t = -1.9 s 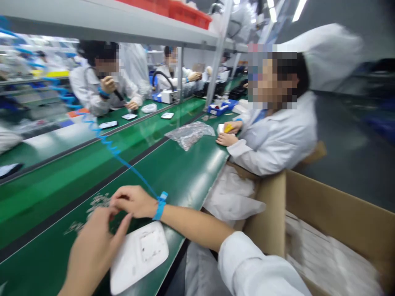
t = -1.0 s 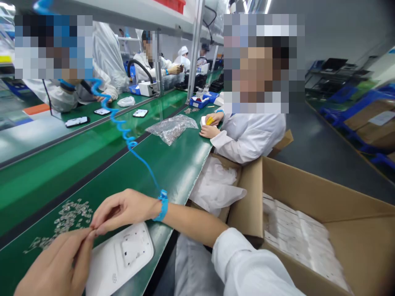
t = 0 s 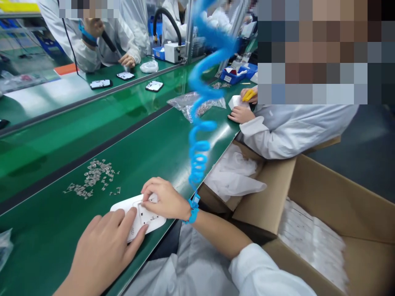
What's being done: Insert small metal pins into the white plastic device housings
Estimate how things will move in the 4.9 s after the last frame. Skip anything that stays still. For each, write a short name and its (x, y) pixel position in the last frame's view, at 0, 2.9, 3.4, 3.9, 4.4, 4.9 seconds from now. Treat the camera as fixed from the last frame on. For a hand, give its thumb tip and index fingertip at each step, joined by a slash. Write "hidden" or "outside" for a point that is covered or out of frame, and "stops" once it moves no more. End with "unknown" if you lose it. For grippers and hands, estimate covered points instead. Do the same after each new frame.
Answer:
white plastic device housing: (137, 217) (128, 215) (128, 215) (130, 216) (130, 220) (130, 220)
small metal pin: hidden (114, 173) (115, 180) (156, 197) hidden hidden
right hand: (141, 203)/(145, 203) (110, 175)/(115, 176) (119, 180)/(118, 178) (158, 205)/(159, 205) (142, 205)/(144, 206) (143, 209)/(143, 205)

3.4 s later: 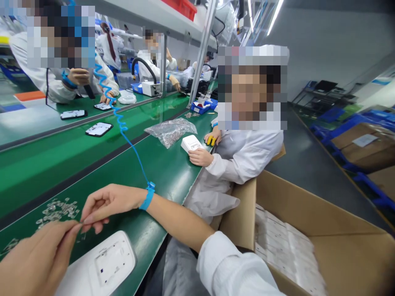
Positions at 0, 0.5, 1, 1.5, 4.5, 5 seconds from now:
white plastic device housing: (96, 268) (97, 269) (97, 277) (97, 276) (138, 215) (138, 222)
small metal pin: (81, 224) (132, 237) hidden hidden hidden hidden
right hand: (86, 224)/(86, 222) (134, 246)/(135, 246) (114, 250)/(117, 252) (116, 256)/(116, 250) (131, 232)/(136, 217) (166, 242)/(161, 239)

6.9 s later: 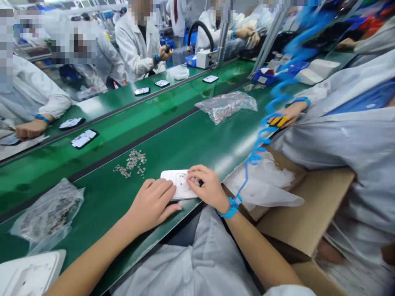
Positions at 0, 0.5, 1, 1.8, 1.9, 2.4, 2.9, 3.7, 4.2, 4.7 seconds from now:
left hand: (180, 205)/(177, 189) (181, 184)/(176, 179) (184, 191)/(180, 182) (185, 191)/(181, 181) (185, 191)/(181, 180) (184, 191)/(180, 182) (177, 191)/(179, 184) (142, 179)/(144, 183) (186, 179)/(187, 183) (173, 178)/(176, 182)
right hand: (189, 179)/(186, 180) (182, 177)/(182, 178) (183, 178)/(182, 179) (187, 181)/(181, 181) (187, 181)/(180, 181) (184, 178)/(180, 173) (185, 178)/(181, 174) (192, 169)/(189, 165) (186, 183)/(187, 179) (186, 178)/(186, 179)

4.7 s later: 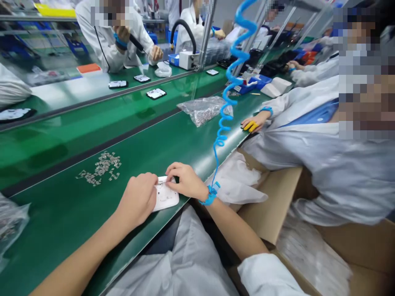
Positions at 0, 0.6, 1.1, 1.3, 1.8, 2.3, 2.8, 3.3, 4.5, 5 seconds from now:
left hand: (153, 185)/(156, 189) (161, 189)/(164, 186) (162, 190)/(162, 190) (162, 191)/(162, 189) (155, 191)/(162, 191) (164, 191)/(162, 191) (164, 192)/(159, 197) (160, 191)/(157, 201) unknown
right hand: (167, 183)/(167, 185) (168, 183)/(167, 181) (171, 189)/(165, 186) (169, 187)/(166, 183) (168, 189)/(165, 184) (169, 188)/(168, 189) (171, 183)/(167, 178) (171, 185)/(166, 180) (169, 179)/(168, 167) (174, 174)/(171, 173)

